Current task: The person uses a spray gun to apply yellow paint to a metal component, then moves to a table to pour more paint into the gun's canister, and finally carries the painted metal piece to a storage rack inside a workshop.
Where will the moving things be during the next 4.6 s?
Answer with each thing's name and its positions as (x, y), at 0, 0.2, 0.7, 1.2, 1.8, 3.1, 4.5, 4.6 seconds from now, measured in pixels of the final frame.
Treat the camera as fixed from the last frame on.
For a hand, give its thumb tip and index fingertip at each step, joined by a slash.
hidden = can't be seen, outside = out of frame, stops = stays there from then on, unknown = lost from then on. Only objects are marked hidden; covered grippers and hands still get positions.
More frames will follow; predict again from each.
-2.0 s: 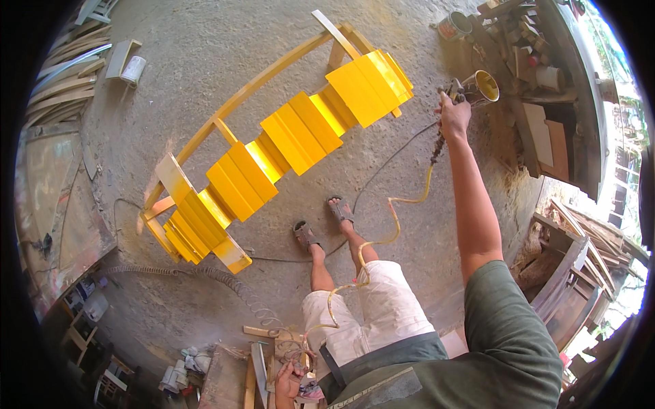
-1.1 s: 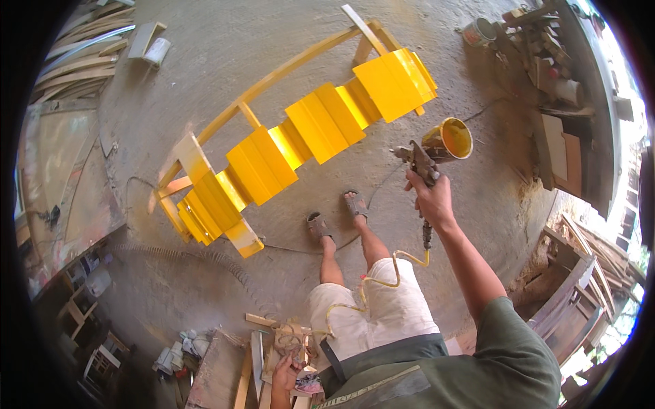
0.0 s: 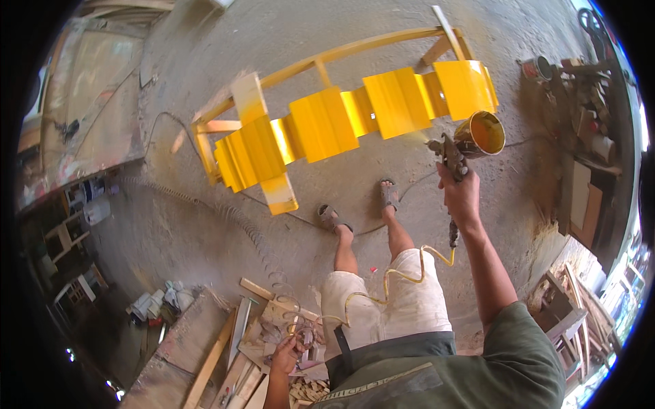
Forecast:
spray gun with paint cup: (458, 151) (395, 167) (250, 203) (338, 162) (502, 128) (456, 102) (358, 169) (376, 169)
yellow coiled air hose: (307, 325) (292, 327) (286, 337) (291, 329) (310, 313) (302, 321) (277, 335) (275, 333)
left hand: (291, 339)/(297, 337) (284, 347)/(290, 344) (281, 359)/(284, 360) (280, 348)/(285, 346) (289, 329)/(294, 328) (288, 337)/(293, 334) (269, 345)/(274, 343) (268, 344)/(273, 341)
right hand: (441, 167)/(444, 167) (377, 188)/(383, 181) (242, 222)/(247, 210) (322, 183)/(330, 171) (483, 135)/(484, 140) (438, 112)/(443, 105) (340, 184)/(348, 186) (352, 181)/(360, 183)

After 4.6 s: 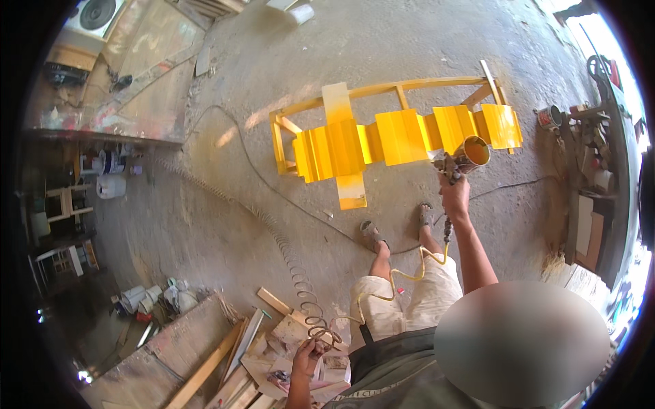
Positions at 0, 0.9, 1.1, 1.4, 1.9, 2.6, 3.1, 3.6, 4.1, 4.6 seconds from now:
spray gun with paint cup: (456, 165) (571, 190) (563, 212) (551, 266) (437, 338) (265, 405) (223, 367) (137, 264) (102, 175) (97, 119)
yellow coiled air hose: (321, 331) (318, 292) (333, 290) (358, 274) (370, 283) (333, 313) (299, 300) (247, 265) (204, 199) (193, 147)
left hand: (311, 343)/(317, 341) (332, 323)/(340, 320) (349, 327)/(356, 324) (376, 320)/(381, 316) (363, 332)/(351, 326) (328, 373)/(327, 363) (278, 356)/(281, 347) (201, 306)/(208, 297) (146, 228)/(154, 217) (129, 161)/(140, 157)
right hand: (438, 173)/(441, 176) (557, 188)/(560, 189) (549, 212)/(551, 207) (538, 274)/(543, 258) (431, 349)/(427, 341) outside/(278, 402) (236, 379)/(233, 368) (144, 281)/(151, 274) (109, 192)/(119, 189) (98, 132)/(107, 132)

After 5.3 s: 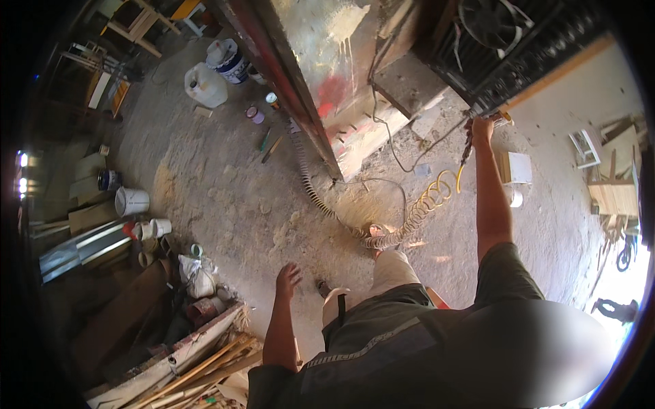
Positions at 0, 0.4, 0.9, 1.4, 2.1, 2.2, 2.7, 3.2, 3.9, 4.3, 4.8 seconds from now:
yellow coiled air hose: (394, 237) (371, 218) (371, 222) (356, 222) stops
left hand: (290, 266)/(293, 264) (312, 336)/(314, 337) (314, 334)/(318, 333) (309, 321)/(315, 319) (322, 349)/(324, 344) (319, 356)/(324, 351) (340, 368)/(343, 358) (358, 393)/(357, 382) (375, 393)/(374, 386) (400, 399)/(395, 395) (422, 397)/(423, 393)
right hand: (470, 112)/(472, 115) (456, 84)/(459, 87) (450, 78)/(453, 80) (454, 102)/(459, 101) (295, 274)/(300, 265) (272, 294)/(275, 283) (254, 371)/(253, 362) (293, 398)/(288, 394) outside outside outside

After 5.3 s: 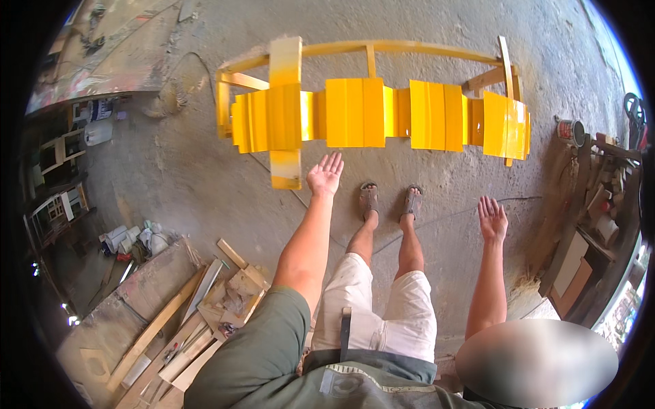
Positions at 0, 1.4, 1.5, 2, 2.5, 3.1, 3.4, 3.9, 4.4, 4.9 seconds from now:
yellow corrugated metal panel: (377, 116) (408, 118) (409, 122) (409, 118) (417, 107) (328, 199) (186, 303) (135, 308) (105, 273) (78, 241)
left hand: (317, 163)/(326, 154) (312, 131)/(324, 119) (309, 130)/(322, 117) (293, 129)/(308, 114) (279, 138)/(287, 117) (157, 341)/(136, 322) (179, 390)/(160, 378) (150, 376)/(144, 368) (127, 339)/(119, 333) (94, 298)/(90, 291)
right hand: (502, 206)/(492, 198) (501, 143)/(494, 130) (502, 144)/(495, 131) (510, 151)/(505, 138) (538, 159)/(531, 141) (587, 142)/(574, 113) (528, 86)/(477, 45) (104, 196)/(102, 180) (74, 181)/(76, 180) (53, 179)/(55, 179)

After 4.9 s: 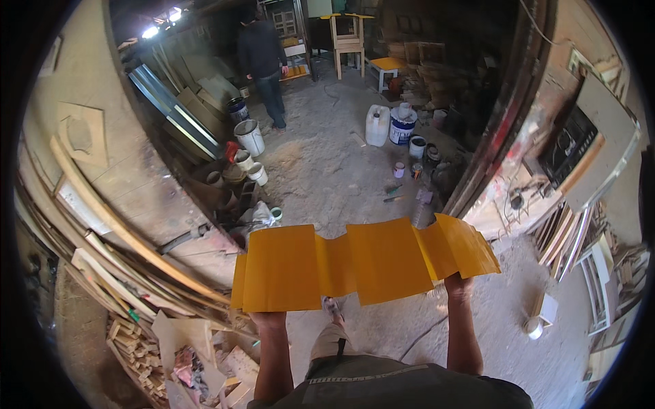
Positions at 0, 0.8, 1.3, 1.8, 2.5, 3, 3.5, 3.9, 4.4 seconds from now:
yellow corrugated metal panel: (358, 263) (336, 107) (328, 75) (334, 57) (361, 38) (379, 32) (401, 26) (413, 23) (420, 30)
left hand: (248, 286)/(258, 270) (271, 119)/(278, 113) (270, 94)/(275, 90) (293, 61)/(298, 59) (331, 38)/(335, 36) (358, 31)/(362, 30) (384, 22)/(388, 20) (396, 15)/(401, 14) (408, 24)/(412, 24)
right hand: (477, 252)/(466, 239) (407, 119)/(402, 117) (377, 73)/(372, 72) (377, 66)/(376, 66) (393, 47)/(392, 47) (404, 39)/(406, 41) (422, 35)/(424, 36) (431, 29)/(432, 28) (433, 38)/(435, 38)

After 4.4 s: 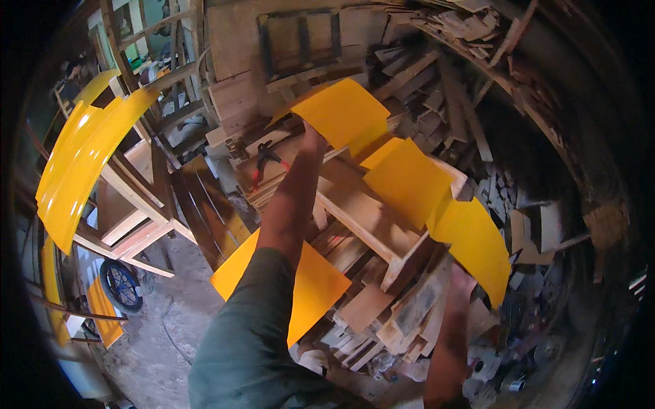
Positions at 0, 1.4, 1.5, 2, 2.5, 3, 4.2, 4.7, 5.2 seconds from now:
yellow corrugated metal panel: (394, 172) (379, 182) stops
left hand: (313, 100)/(332, 95) (308, 155)/(315, 152) (307, 153)/(315, 150) (298, 151)/(299, 152) (304, 249)/(308, 241) (291, 376)/(290, 376) unknown
right hand: (464, 255)/(470, 242) (441, 246)/(456, 237) (441, 246)/(455, 237) (447, 247)/(440, 237) (421, 264)/(418, 260) (378, 389)/(376, 389) (281, 394)/(286, 393) (258, 396)/(262, 393) (297, 388)/(299, 387)

